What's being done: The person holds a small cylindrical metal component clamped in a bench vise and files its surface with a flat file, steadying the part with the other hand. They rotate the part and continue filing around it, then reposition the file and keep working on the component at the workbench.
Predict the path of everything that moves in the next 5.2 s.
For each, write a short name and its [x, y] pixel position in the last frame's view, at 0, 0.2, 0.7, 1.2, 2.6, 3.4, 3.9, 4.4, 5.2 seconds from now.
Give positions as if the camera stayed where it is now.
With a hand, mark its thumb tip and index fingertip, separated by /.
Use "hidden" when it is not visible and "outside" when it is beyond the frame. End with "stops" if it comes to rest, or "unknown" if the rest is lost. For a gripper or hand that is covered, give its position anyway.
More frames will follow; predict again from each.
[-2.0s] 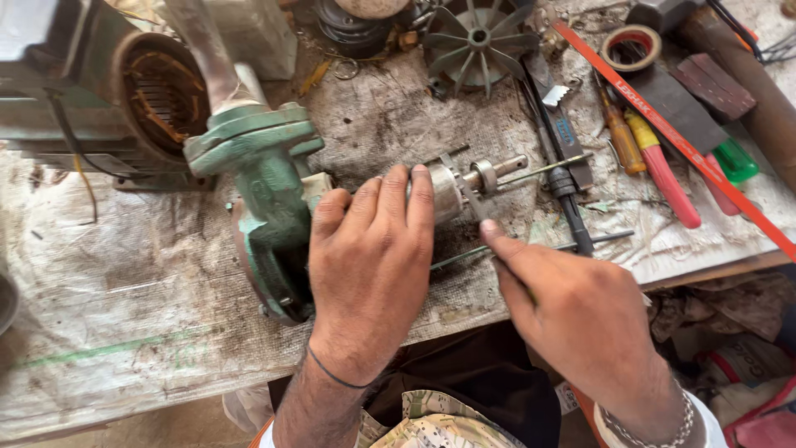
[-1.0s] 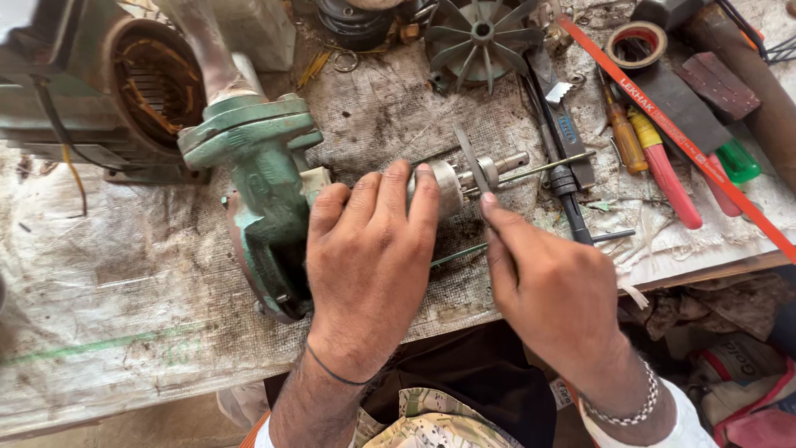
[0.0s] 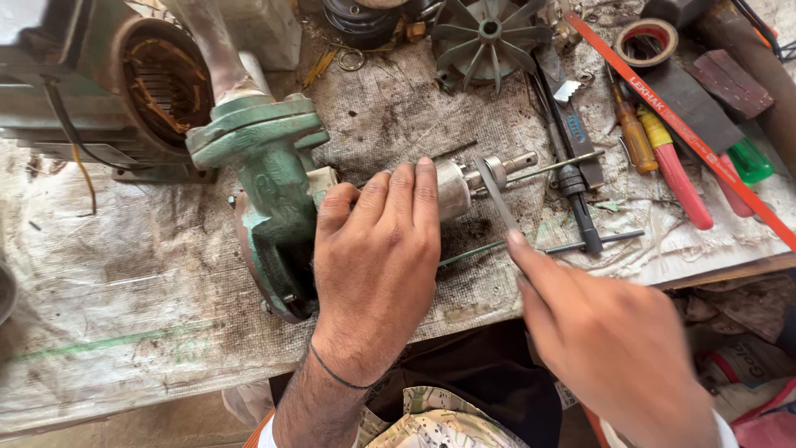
flat metal file: [509, 221] [491, 196] [501, 201] [506, 212] [505, 202] [493, 180] [502, 173] [510, 189] [513, 198]
silver cylindrical rotor with shaft: [449, 188] [448, 188] [450, 188] [453, 189] [452, 188] [454, 188] [462, 182] stops
left hand: [416, 219]/[415, 160] [415, 218]/[414, 160] [416, 215]/[417, 162] [428, 210]/[426, 175] [437, 211]/[430, 197] [439, 210]/[432, 186] [437, 210]/[434, 168] stops
right hand: [519, 282]/[511, 233] [500, 259]/[495, 212] [514, 262]/[506, 220] [511, 254]/[503, 213] [517, 245]/[508, 205] [509, 227]/[501, 192] [514, 224]/[510, 186] [508, 218]/[509, 199] [511, 231]/[503, 210]

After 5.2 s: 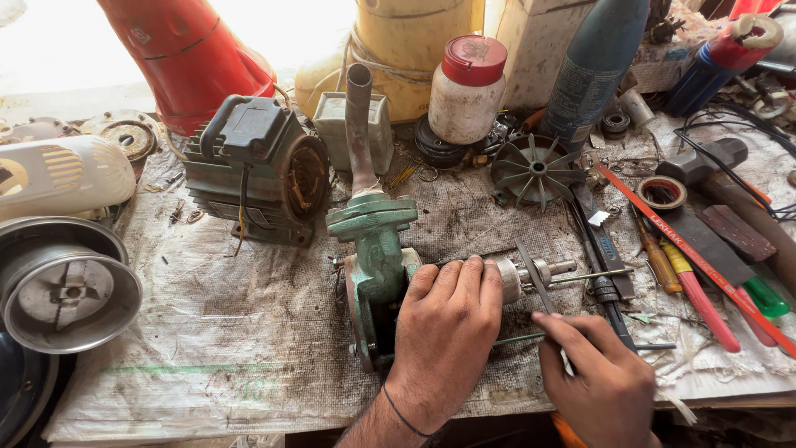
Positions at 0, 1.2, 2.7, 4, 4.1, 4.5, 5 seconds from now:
flat metal file: [547, 302] [551, 318] [554, 324] [532, 288] [535, 292] [524, 296] [523, 314]
right hand: [544, 334]/[539, 312] [544, 356]/[544, 338] [546, 362]/[544, 348] [541, 331]/[543, 305] [546, 336]/[552, 300] [531, 354]/[529, 325] [525, 350]/[518, 328]

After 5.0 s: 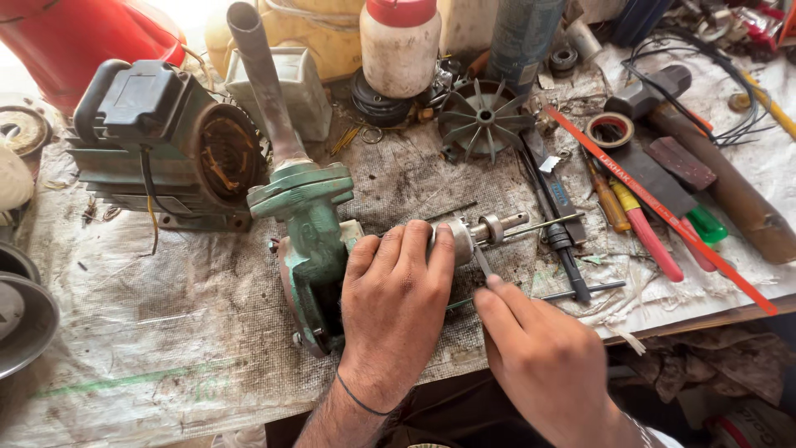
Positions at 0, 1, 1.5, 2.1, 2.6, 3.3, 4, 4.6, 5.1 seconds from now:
flat metal file: [486, 269] [476, 250] [487, 266] [493, 263] [488, 252] [492, 255] [503, 260] [484, 256] [488, 262]
right hand: [491, 304]/[482, 283] [486, 312]/[479, 278] [492, 304]/[483, 287] [498, 309]/[493, 288] [498, 309]/[493, 290] [494, 308]/[488, 291] [515, 301]/[516, 269] [491, 306]/[493, 261] [500, 307]/[499, 258]

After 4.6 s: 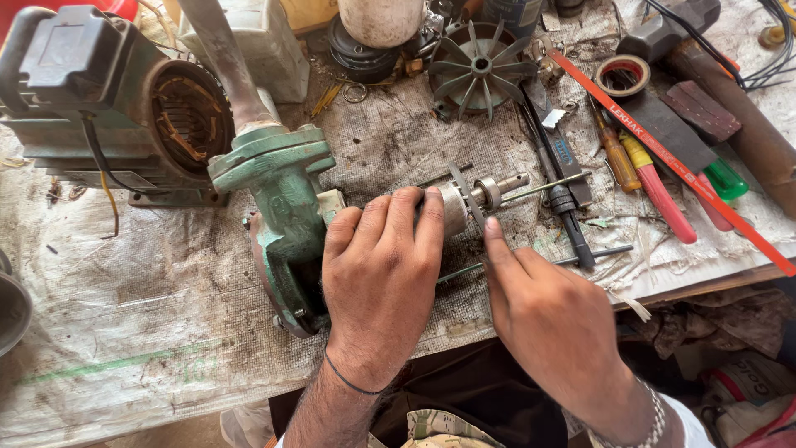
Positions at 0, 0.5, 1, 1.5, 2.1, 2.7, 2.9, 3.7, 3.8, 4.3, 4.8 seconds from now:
flat metal file: [481, 221] [485, 229] [486, 241] [488, 229] [479, 236] [475, 220] [481, 217] [500, 224] [489, 205] [502, 232] [494, 197]
right hand: [489, 274]/[490, 227] [498, 275]/[496, 224] [491, 282]/[483, 232] [503, 280]/[494, 227] [493, 290]/[484, 231] [486, 268]/[481, 220] [493, 263]/[487, 214] [508, 271]/[502, 228] [504, 260]/[499, 218] [516, 279]/[505, 240] [510, 253]/[501, 216]

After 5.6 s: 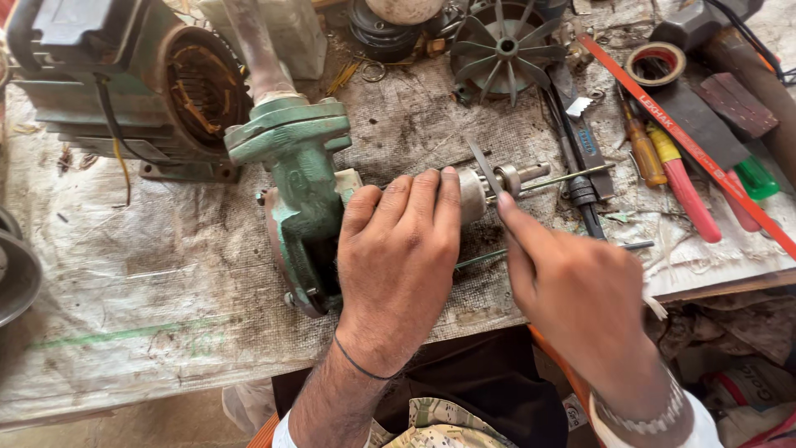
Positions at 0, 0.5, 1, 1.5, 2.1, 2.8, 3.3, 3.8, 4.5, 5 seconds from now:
flat metal file: [499, 193] [501, 213] [500, 220] [497, 210] [492, 220] [477, 197] [496, 210] [500, 210] [491, 184] [494, 215]
left hand: [439, 215]/[442, 170] [434, 214]/[443, 166] [431, 222]/[440, 172] [433, 221]/[441, 172] [420, 222]/[433, 173] [420, 221]/[433, 173] [433, 217]/[439, 170] stops
right hand: [508, 241]/[501, 205] [515, 262]/[503, 221] [516, 272]/[500, 229] [514, 268]/[500, 222] [507, 277]/[494, 228] [500, 259]/[488, 212] [513, 264]/[495, 217] [513, 261]/[499, 214] [501, 232]/[494, 192] [503, 263]/[494, 220]

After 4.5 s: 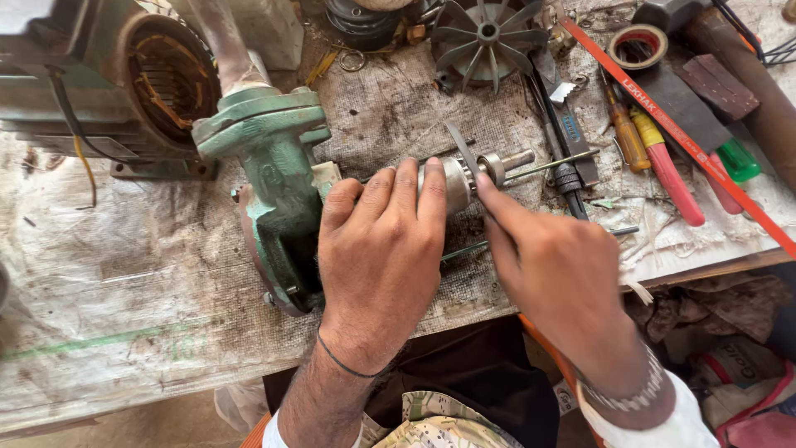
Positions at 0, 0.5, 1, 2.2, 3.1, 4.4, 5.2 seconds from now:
flat metal file: [478, 174] [481, 205] [477, 200] [476, 182] [496, 213] [471, 192] [486, 213]
right hand: [489, 222]/[481, 182] [492, 253]/[481, 210] [488, 257]/[480, 210] [485, 243]/[481, 196] [508, 272]/[506, 209] [492, 260]/[483, 204] [491, 251]/[485, 205]

